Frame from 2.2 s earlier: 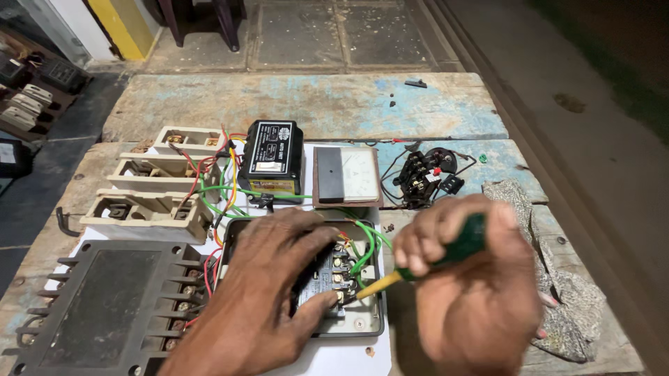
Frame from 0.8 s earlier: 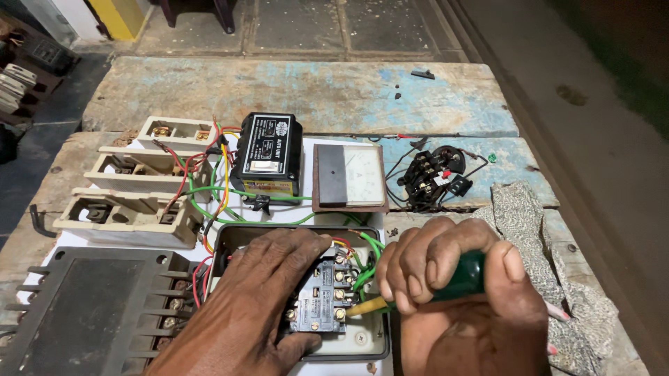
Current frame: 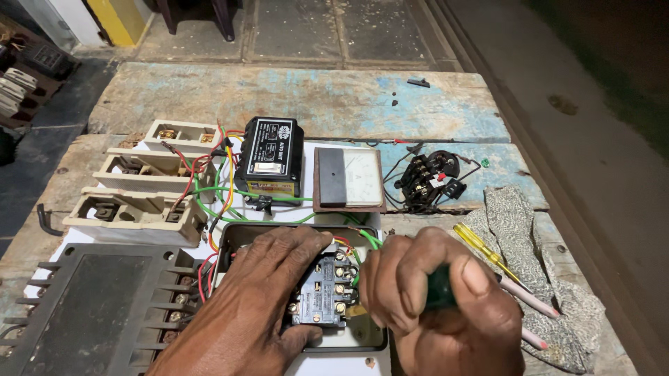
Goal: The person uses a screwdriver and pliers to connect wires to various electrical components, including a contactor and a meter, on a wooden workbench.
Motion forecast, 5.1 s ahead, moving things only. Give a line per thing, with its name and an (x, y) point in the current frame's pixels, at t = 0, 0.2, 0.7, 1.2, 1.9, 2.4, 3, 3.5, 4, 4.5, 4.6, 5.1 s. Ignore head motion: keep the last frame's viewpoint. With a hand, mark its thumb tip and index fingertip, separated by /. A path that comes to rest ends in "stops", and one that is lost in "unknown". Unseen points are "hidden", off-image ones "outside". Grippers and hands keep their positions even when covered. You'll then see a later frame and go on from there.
green-handled screwdriver with yellow shaft: (395, 301) (399, 300) (401, 292) (411, 305) (396, 299) (395, 306) (394, 303) (403, 302) (400, 314) (401, 309) (405, 306) (400, 300)
left hand: (314, 339)/(324, 235) (313, 342)/(325, 239) (315, 344)/(326, 242) (317, 344)/(330, 241) (315, 342)/(325, 240) (318, 343)/(327, 239) (349, 343)/(369, 280) (380, 317)/(379, 297) (385, 331)/(371, 306) (380, 324)/(374, 301) (368, 323)/(380, 304) (364, 309)/(366, 304)
right hand: (468, 256)/(422, 301) (471, 256)/(424, 301) (464, 224)/(423, 277) (473, 250)/(421, 288) (473, 243)/(415, 276) (472, 246)/(422, 281) (468, 237)/(425, 276) (479, 238)/(438, 273) (483, 256)/(443, 296) (480, 232)/(432, 280) (473, 223)/(434, 293) (459, 228)/(428, 284)

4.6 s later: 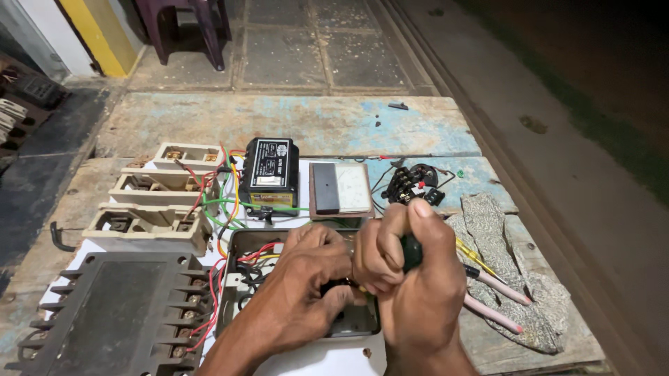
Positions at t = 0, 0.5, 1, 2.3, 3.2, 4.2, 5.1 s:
left hand: (355, 303)/(365, 287) (351, 294)/(353, 288) (357, 309)/(367, 288) (357, 308)/(360, 288) (357, 308)/(368, 288) (320, 326)/(328, 232) (323, 314)/(324, 220)
right hand: (428, 205)/(403, 262) (419, 210)/(398, 257) (425, 204)/(410, 263) (442, 218)/(414, 263) (434, 205)/(412, 265) (434, 213)/(416, 275) (452, 217)/(408, 248)

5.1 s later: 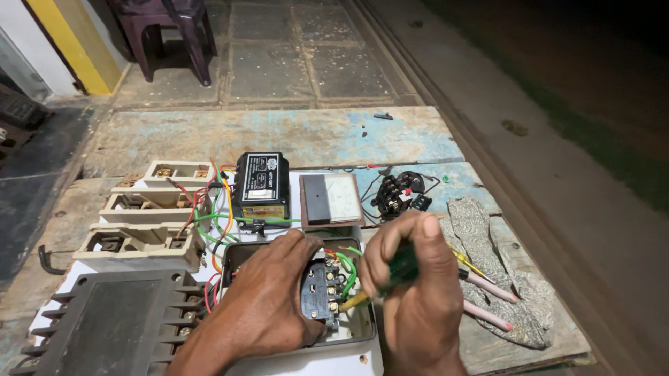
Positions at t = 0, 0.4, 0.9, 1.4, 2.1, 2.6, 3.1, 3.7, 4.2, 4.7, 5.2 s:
green-handled screwdriver with yellow shaft: (376, 289) (376, 282) (385, 286) (385, 289) (377, 282) (383, 285) (461, 228) (468, 224) (476, 210) (421, 199) (420, 203)
left hand: (318, 327)/(314, 232) (319, 326)/(320, 237) (319, 326)/(320, 239) (319, 329)/(317, 240) (324, 325)/(321, 239) (318, 327)/(323, 243) (321, 263)/(316, 238) (356, 306)/(356, 235) (347, 273)/(335, 240) (341, 286)/(323, 265) (323, 282)/(321, 273)
right hand: (438, 224)/(398, 257) (426, 218)/(402, 268) (424, 206)/(409, 268) (418, 203)/(399, 277) (429, 215)/(398, 255) (433, 213)/(399, 268) (598, 134)/(537, 205) (595, 134)/(547, 199) (599, 137)/(551, 188) (480, 129)/(458, 170) (472, 138)/(456, 178)

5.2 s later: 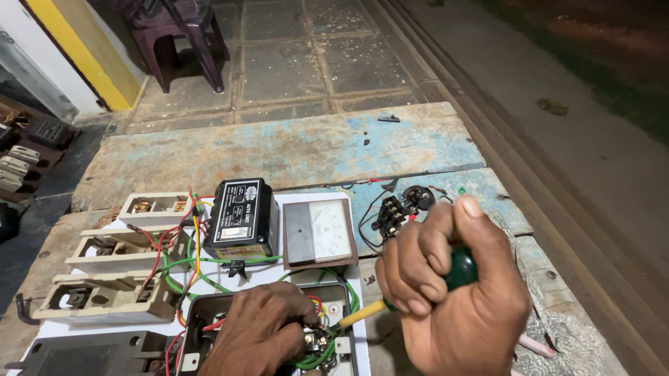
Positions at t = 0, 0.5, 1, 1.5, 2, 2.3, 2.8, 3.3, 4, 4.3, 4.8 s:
green-handled screwdriver with yellow shaft: (399, 297) (392, 297) (392, 291) (359, 303) (338, 303) (332, 317) (332, 306) (312, 326) (319, 317) (326, 316) (371, 305)
left hand: (300, 353)/(296, 342) (315, 371)/(294, 348) outside/(297, 350) outside/(307, 340) outside/(296, 304) outside/(303, 315) (327, 326)/(329, 309) (325, 321)/(322, 311) (313, 342)/(315, 314) outside/(285, 338) outside/(302, 362)
right hand: (476, 198)/(452, 262) (477, 203)/(444, 260) (480, 200)/(446, 251) (410, 219)/(385, 267) (384, 203)/(359, 255) (381, 217)/(351, 267) (368, 210)/(342, 263) (330, 240)/(327, 260) (311, 295)/(332, 253) (312, 295)/(339, 241) (366, 272)/(389, 232)

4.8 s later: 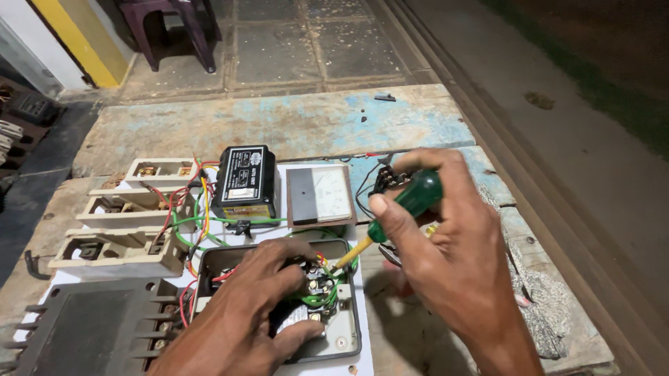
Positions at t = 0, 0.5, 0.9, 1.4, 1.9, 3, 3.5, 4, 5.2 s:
green-handled screwdriver with yellow shaft: (380, 230) (434, 235) (389, 261) (431, 253) (386, 252) (327, 317) (322, 356) (346, 326) (247, 326)
white panel board with wired electrical components: (201, 267) (201, 267) (201, 267) (201, 267) (206, 264) (150, 285) (140, 298) (134, 293) (134, 293)
left hand: (318, 338)/(316, 289) (325, 329)/(304, 299) (324, 331)/(308, 296) (321, 331)/(309, 294) (334, 321)/(274, 252) (237, 374)/(194, 297) outside/(180, 326) outside/(205, 362) outside
right hand: (378, 198)/(396, 170) (445, 202)/(480, 178) (381, 254)/(398, 235) (459, 234)/(498, 218) (342, 239)/(348, 234) (287, 301)/(288, 295) (263, 340)/(267, 328) (346, 221)/(343, 268) (316, 219)/(261, 258)

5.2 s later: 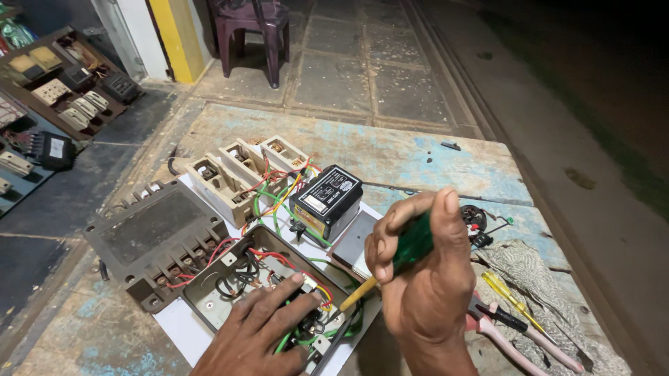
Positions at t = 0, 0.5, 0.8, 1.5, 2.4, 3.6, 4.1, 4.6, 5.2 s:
green-handled screwdriver with yellow shaft: (387, 270) (372, 270) (365, 276) (371, 279) (368, 282) (373, 286) (352, 289) (349, 287) (341, 285)
left hand: (303, 367)/(290, 356) (302, 361)/(296, 350) (302, 328)/(312, 306) (327, 315)/(336, 305) (324, 313)/(332, 304) (275, 323)/(312, 278) (277, 327)/(311, 289) (279, 332)/(317, 298) (276, 331)/(318, 301)
right hand: (461, 201)/(403, 225) (433, 206)/(382, 233) (428, 211)/(379, 238) (428, 215)/(391, 248) (419, 255)/(392, 286) (434, 246)/(405, 274) (392, 260)/(375, 292) (390, 244)/(373, 259) (379, 231)/(358, 260)

